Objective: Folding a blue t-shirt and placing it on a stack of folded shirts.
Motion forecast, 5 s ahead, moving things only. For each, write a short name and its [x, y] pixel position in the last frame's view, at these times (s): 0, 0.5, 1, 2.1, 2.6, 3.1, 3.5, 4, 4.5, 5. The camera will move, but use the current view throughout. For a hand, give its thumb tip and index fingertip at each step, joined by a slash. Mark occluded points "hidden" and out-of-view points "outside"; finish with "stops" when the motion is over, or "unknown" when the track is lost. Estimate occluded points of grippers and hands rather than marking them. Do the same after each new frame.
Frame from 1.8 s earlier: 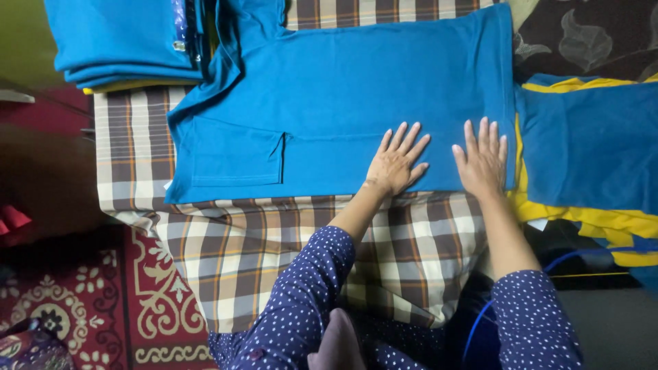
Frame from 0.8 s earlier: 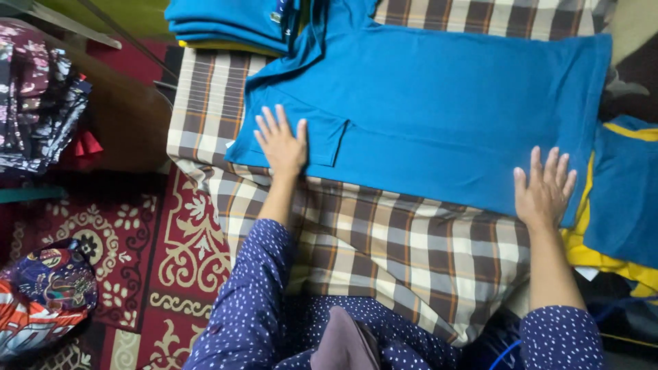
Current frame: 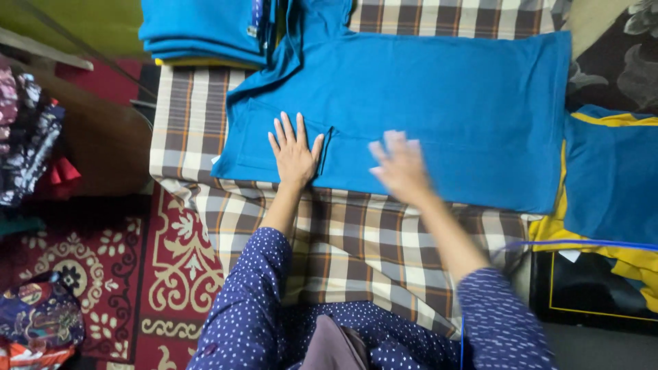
blue t-shirt: [391, 115] [391, 115] [388, 112] [383, 134] [393, 140] [393, 140] [392, 132] [406, 132] [385, 131] [397, 135]
left hand: [323, 137]/[299, 115] [332, 100]/[321, 74] [368, 31]/[368, 4] [339, 127]/[337, 112] [402, 110]/[394, 82] [324, 133]/[317, 111] [271, 69]/[275, 80] [247, 62]/[247, 58] [213, 142]/[214, 157] [241, 137]/[223, 157]
right hand: [375, 168]/[372, 143] [485, 120]/[502, 99] [520, 30]/[531, 8] [556, 146]/[548, 139] [424, 111]/[432, 81] [502, 158]/[519, 138] [412, 123]/[419, 107] [336, 128]/[329, 115] [544, 176]/[562, 182] [570, 173]/[563, 195]

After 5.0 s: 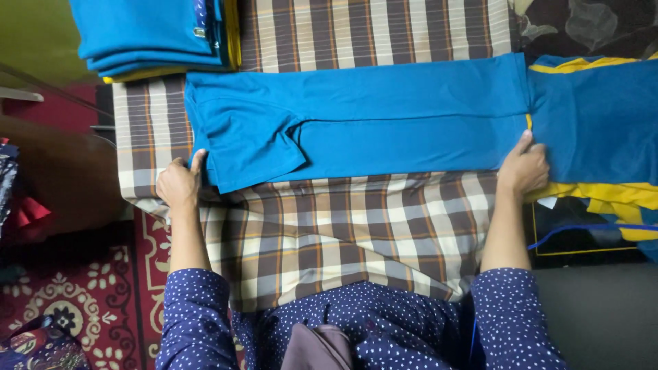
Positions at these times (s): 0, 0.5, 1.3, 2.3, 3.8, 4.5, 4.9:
blue t-shirt: [362, 121] [364, 133] [361, 140] [353, 132] [365, 136] stops
left hand: [204, 149]/[189, 173] [197, 168]/[184, 188] [198, 94]/[186, 84] [227, 175]/[202, 174] [266, 81]/[230, 68] [261, 78]/[227, 68] [262, 78]/[228, 67]
right hand: [530, 130]/[528, 152] [531, 131]/[539, 151] [324, 113]/[322, 89] [254, 113]/[237, 98] [446, 78]/[455, 49] [513, 57]/[524, 59] [519, 53]/[527, 51]

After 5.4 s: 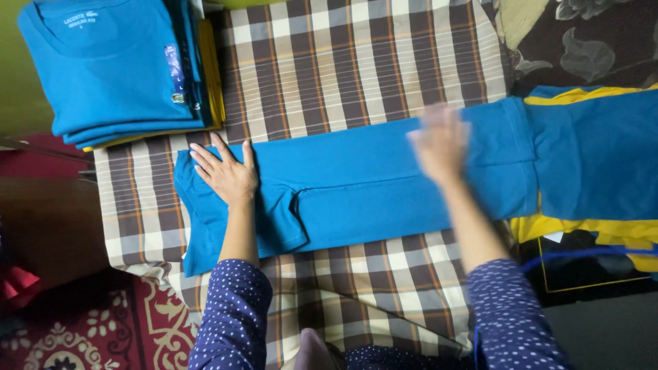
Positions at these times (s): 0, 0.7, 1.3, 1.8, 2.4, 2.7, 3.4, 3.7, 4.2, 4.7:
blue t-shirt: [358, 185] [358, 185] [345, 183] [338, 180] [350, 180] [355, 173] stops
left hand: [248, 144]/[213, 135] [230, 156]/[204, 137] [241, 170]/[228, 145] [227, 176]/[219, 156] [179, 171]/[221, 178] [212, 173]/[219, 187] [224, 157]/[199, 142] stops
right hand: [409, 130]/[424, 108] [305, 189]/[295, 166] [299, 243]/[297, 230] [261, 221]/[241, 206] [282, 163]/[287, 168] [274, 144]/[285, 144] [255, 174]/[248, 148] [241, 187]/[231, 160] [305, 142]/[309, 117] [257, 180]/[246, 153]

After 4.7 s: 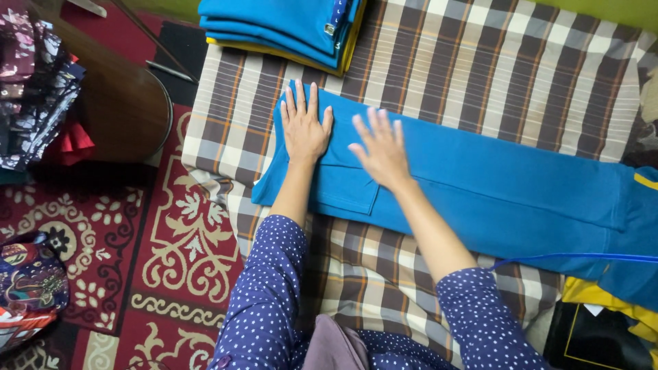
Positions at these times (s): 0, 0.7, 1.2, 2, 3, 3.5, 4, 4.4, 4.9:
blue t-shirt: [435, 182] [435, 182] [435, 182] [435, 182] [435, 182] [431, 176] [423, 174] [407, 165] [403, 163]
left hand: [330, 109]/[314, 84] [467, 176]/[467, 146] [479, 182]/[479, 150] [520, 187]/[519, 153] [407, 183]/[396, 144] [540, 223]/[551, 192] [550, 218]/[564, 194] [527, 217]/[535, 198] [520, 243]/[521, 215]
right hand: [351, 147]/[354, 117] [445, 156]/[455, 128] [569, 168]/[604, 155] [568, 185]/[592, 169] [565, 187]/[587, 172] [583, 210]/[632, 224] [579, 209]/[602, 211] [547, 183]/[554, 165] [528, 192]/[530, 177]

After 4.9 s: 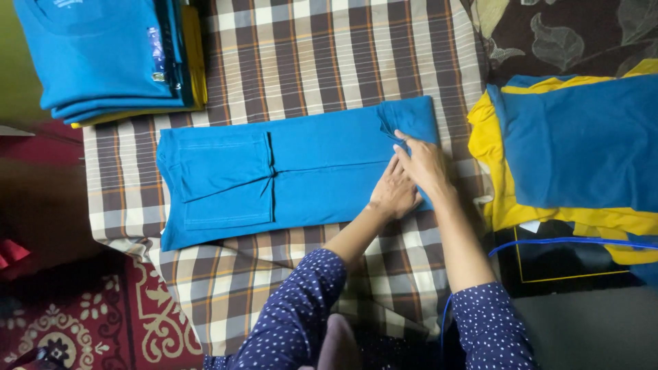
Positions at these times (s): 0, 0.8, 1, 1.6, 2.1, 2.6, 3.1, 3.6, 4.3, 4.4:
blue t-shirt: [303, 169] [307, 172] [307, 169] [309, 167] [318, 163] [319, 165] [320, 171] stops
left hand: [425, 196]/[419, 171] [428, 101]/[424, 87] [431, 100]/[425, 86] [434, 98]/[428, 93] [445, 82]/[441, 69] [437, 124]/[451, 102] [408, 117]/[407, 92] [389, 167]/[379, 138] stops
right hand: [397, 150]/[396, 136] [451, 166]/[453, 176] [448, 163]/[452, 174] [443, 159]/[448, 163] [455, 150]/[461, 157] [448, 115]/[455, 97] [408, 108]/[410, 85] [413, 155]/[423, 131] [395, 126]/[405, 103] [390, 119]/[403, 96]

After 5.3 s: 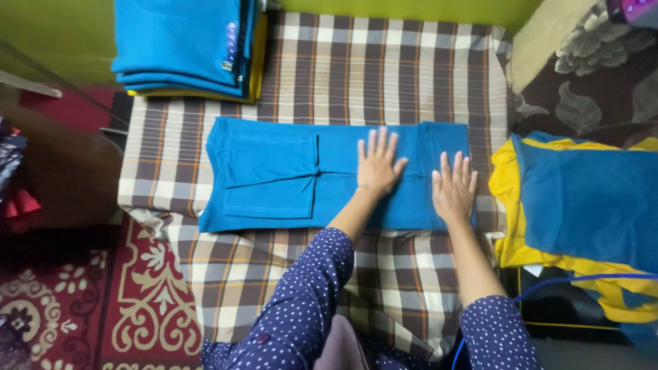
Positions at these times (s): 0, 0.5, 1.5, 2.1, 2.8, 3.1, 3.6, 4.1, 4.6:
blue t-shirt: [339, 176] [339, 176] [339, 176] [334, 175] [316, 175] [312, 173] [334, 167] stops
left hand: [406, 158]/[393, 134] [266, 146]/[245, 128] [401, 199]/[391, 163] [380, 127]/[395, 138] [373, 126]/[360, 118] [402, 121]/[393, 111] [416, 109]/[416, 99] [415, 152]/[415, 130] [410, 137]/[418, 117]
right hand: [435, 172]/[445, 153] [434, 173]/[444, 154] [439, 169]/[448, 151] [423, 193]/[429, 189] [365, 221]/[370, 204] [412, 225]/[422, 203] [439, 212]/[433, 205] [415, 162]/[428, 146] [370, 188]/[394, 158]

